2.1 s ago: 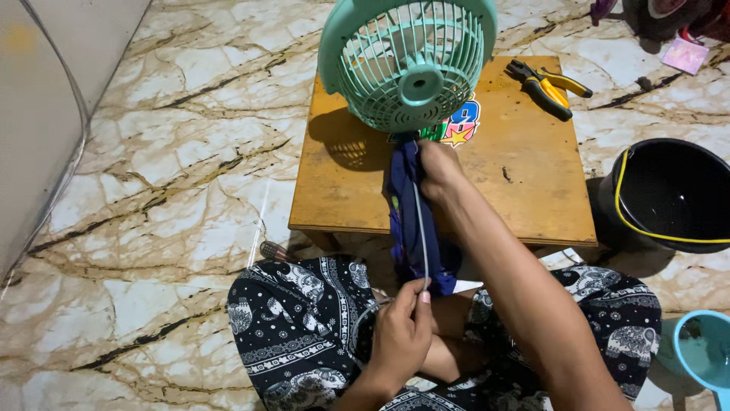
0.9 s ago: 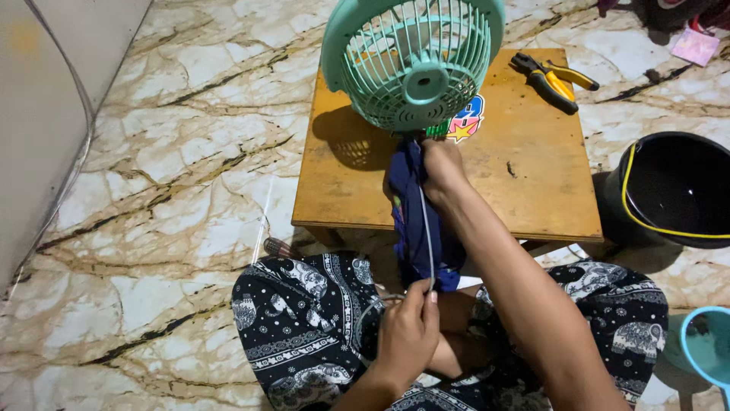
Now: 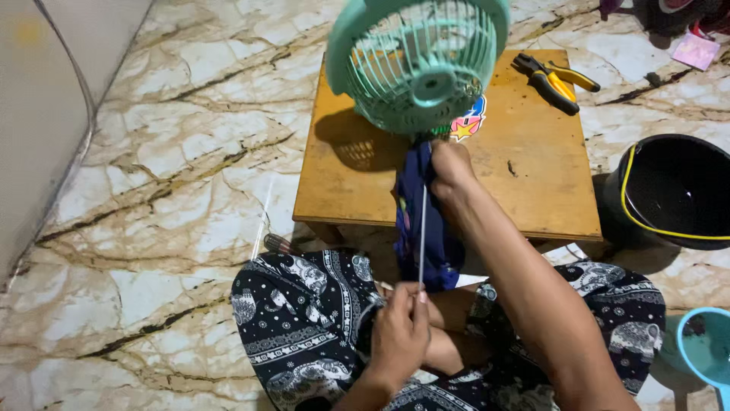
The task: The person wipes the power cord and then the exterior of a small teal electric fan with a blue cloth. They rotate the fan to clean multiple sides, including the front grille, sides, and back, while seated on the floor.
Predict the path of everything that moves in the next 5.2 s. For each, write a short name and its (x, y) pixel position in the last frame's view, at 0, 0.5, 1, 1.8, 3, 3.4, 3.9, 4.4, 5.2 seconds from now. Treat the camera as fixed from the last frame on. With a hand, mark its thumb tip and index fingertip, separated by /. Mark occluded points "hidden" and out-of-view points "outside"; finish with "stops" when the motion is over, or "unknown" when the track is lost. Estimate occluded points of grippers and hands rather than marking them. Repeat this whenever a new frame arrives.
teal penguin-shaped electric fan: (417, 62) (417, 62) (417, 62) (419, 42) (398, 60) (415, 66) (440, 59) (450, 59) (408, 99)
dark blue cloth: (422, 217) (401, 249) (432, 302) (440, 309) (440, 309) (440, 309) (440, 296) outside (516, 41)
gray power cord: (422, 251) (400, 232) (431, 250) (405, 245) (467, 223) (435, 251) (459, 240) (417, 338) (417, 338)
left hand: (426, 298)/(429, 298) (399, 275)/(407, 280) (370, 219)/(343, 188) outside outside (414, 4)/outside outside outside outside
right hand: (428, 140)/(420, 142) (411, 240)/(409, 257) (453, 276)/(460, 252) (396, 345)/(391, 339) (488, 293)/(467, 286) (449, 315)/(428, 293) (470, 297)/(475, 292) (640, 214)/(704, 206) outside

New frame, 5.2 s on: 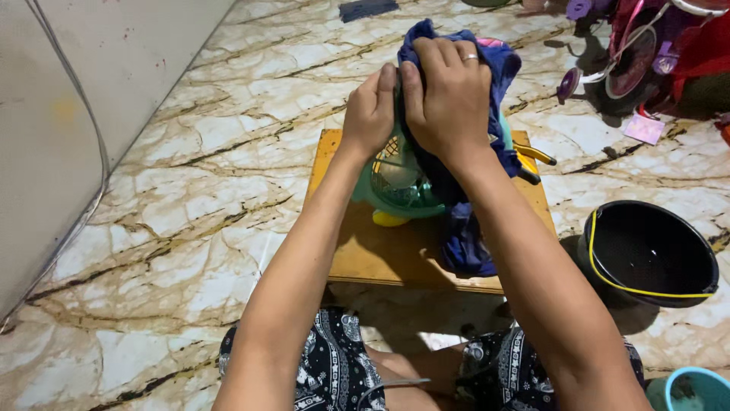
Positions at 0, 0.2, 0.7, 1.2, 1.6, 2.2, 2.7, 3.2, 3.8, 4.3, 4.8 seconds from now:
teal penguin-shaped electric fan: (397, 177) (399, 174) (429, 145) (442, 136) (444, 133) (449, 138) (448, 133) (448, 136) (449, 136) (443, 142) (444, 136)
dark blue cloth: (468, 143) (465, 159) (491, 211) (478, 206) (468, 211) (456, 223) (454, 217) (448, 222) (453, 222) (460, 243) (467, 222)
left hand: (389, 72)/(400, 77) (404, 73)/(402, 89) (401, 77)/(401, 82) (419, 78)/(409, 82) (426, 80)/(413, 81) (427, 80)/(410, 79) (427, 83)/(408, 76) (426, 82)/(409, 76) (425, 82)/(410, 79) (425, 82)/(409, 75) (432, 90)/(410, 71)
right hand: (406, 69)/(416, 46) (444, 56)/(445, 50) (578, 171)/(558, 170) (420, 183)/(439, 163) (434, 164)/(452, 172) (454, 170)/(451, 174) (448, 154)/(436, 184) (434, 169)/(444, 176) (437, 166)/(439, 182) (433, 219)/(442, 213) (432, 215)/(439, 204)

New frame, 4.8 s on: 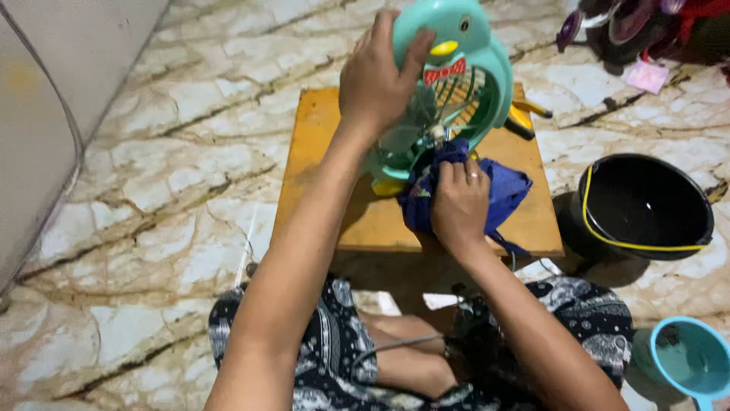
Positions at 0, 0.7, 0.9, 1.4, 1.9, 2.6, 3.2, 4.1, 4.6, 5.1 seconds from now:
teal penguin-shaped electric fan: (443, 91) (447, 95) (445, 96) (445, 97) (444, 96) (442, 95) (440, 92) (426, 103) (419, 100) (419, 99)
dark blue cloth: (468, 192) (476, 172) (474, 183) (475, 204) (478, 199) (467, 197) (458, 191) (505, 212) (534, 198) (523, 192)
left hand: (428, 34)/(403, 10) (435, 34)/(408, 16) (436, 33)/(405, 10) (438, 41)/(403, 1) (381, 131)/(369, 50) (376, 126)/(372, 53) (369, 122)/(366, 47) (349, 100)/(351, 48) (361, 134)/(325, 88) (379, 155)/(344, 130)
right hand: (430, 182)/(438, 169) (521, 125)/(548, 103) (463, 166)/(477, 128) (417, 202)/(425, 198) (449, 165)/(464, 146) (433, 153)/(439, 141) (479, 164)/(482, 141) (503, 192)/(535, 164) (495, 212)/(500, 187) (555, 153)/(556, 164)

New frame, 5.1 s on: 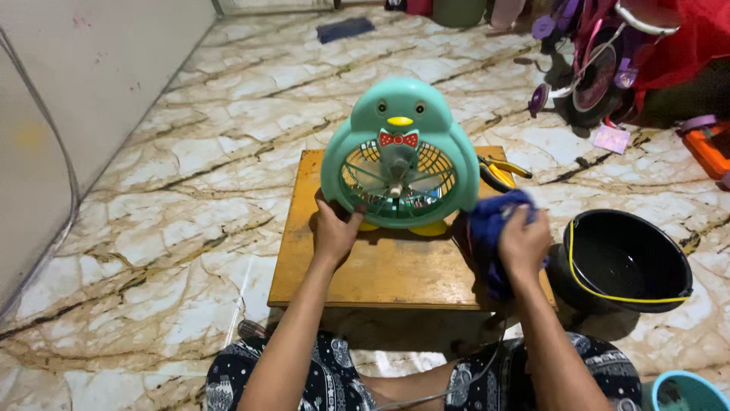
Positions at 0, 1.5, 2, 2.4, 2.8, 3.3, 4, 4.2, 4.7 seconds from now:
teal penguin-shaped electric fan: (399, 158) (387, 146) (381, 152) (377, 155) (386, 147) stops
dark blue cloth: (497, 237) (529, 259) (493, 261) (503, 259) (486, 271) (428, 236) (404, 269) (412, 253) (362, 279)
left hand: (365, 206)/(333, 185) (352, 188)/(325, 188) (348, 172)/(330, 188) (351, 172)/(316, 181) (370, 166)/(363, 155) (382, 164)/(358, 178) (392, 160)/(376, 153) (410, 170)/(400, 166) (420, 166)/(411, 175)
right hand: (521, 203)/(523, 212) (595, 252)/(567, 233) (511, 201)/(540, 189) (564, 198)/(563, 193) (526, 222)/(529, 205) (394, 205)/(416, 174) (428, 243)/(416, 241) (423, 217)/(435, 216) (361, 258)/(360, 262)

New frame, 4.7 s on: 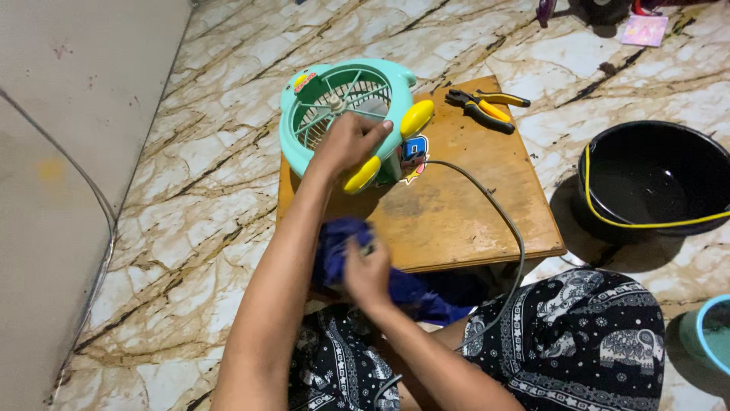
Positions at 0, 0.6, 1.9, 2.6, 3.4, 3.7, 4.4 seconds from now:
dark blue cloth: (356, 257) (390, 218) (369, 236) (374, 241) (377, 242) (364, 250) (367, 249)
left hand: (389, 127)/(386, 137) (388, 123)/(373, 141) stops
right hand: (350, 236)/(351, 240) (354, 194)/(375, 167) (335, 233)/(355, 197) (359, 189)/(378, 165) (361, 185)/(378, 159) (345, 226)/(345, 212) (351, 216)/(368, 187)

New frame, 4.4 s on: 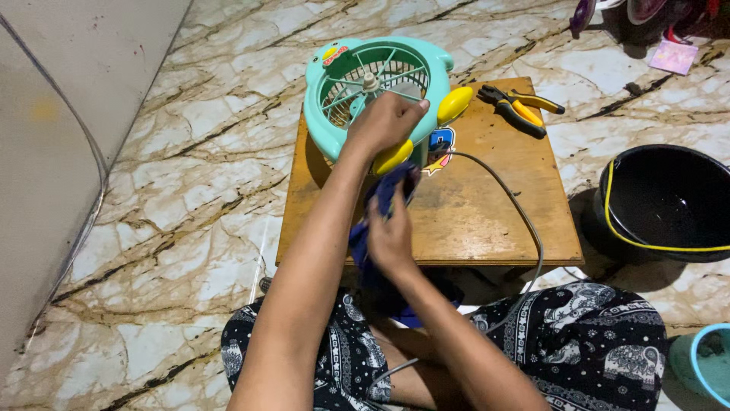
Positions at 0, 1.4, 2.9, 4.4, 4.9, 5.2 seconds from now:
dark blue cloth: (386, 234) (380, 235) (410, 240) (416, 237) (412, 241) (420, 235)
left hand: (427, 103)/(407, 126) (423, 104)/(402, 128) (434, 107)/(418, 96) (432, 109)/(434, 87) (431, 108)/(433, 88) (432, 106)/(430, 82)
right hand: (375, 199)/(394, 172) (391, 175)/(400, 160) (422, 157)/(421, 138) (413, 163)/(417, 148) (414, 161)/(417, 149) (448, 131)/(445, 119)

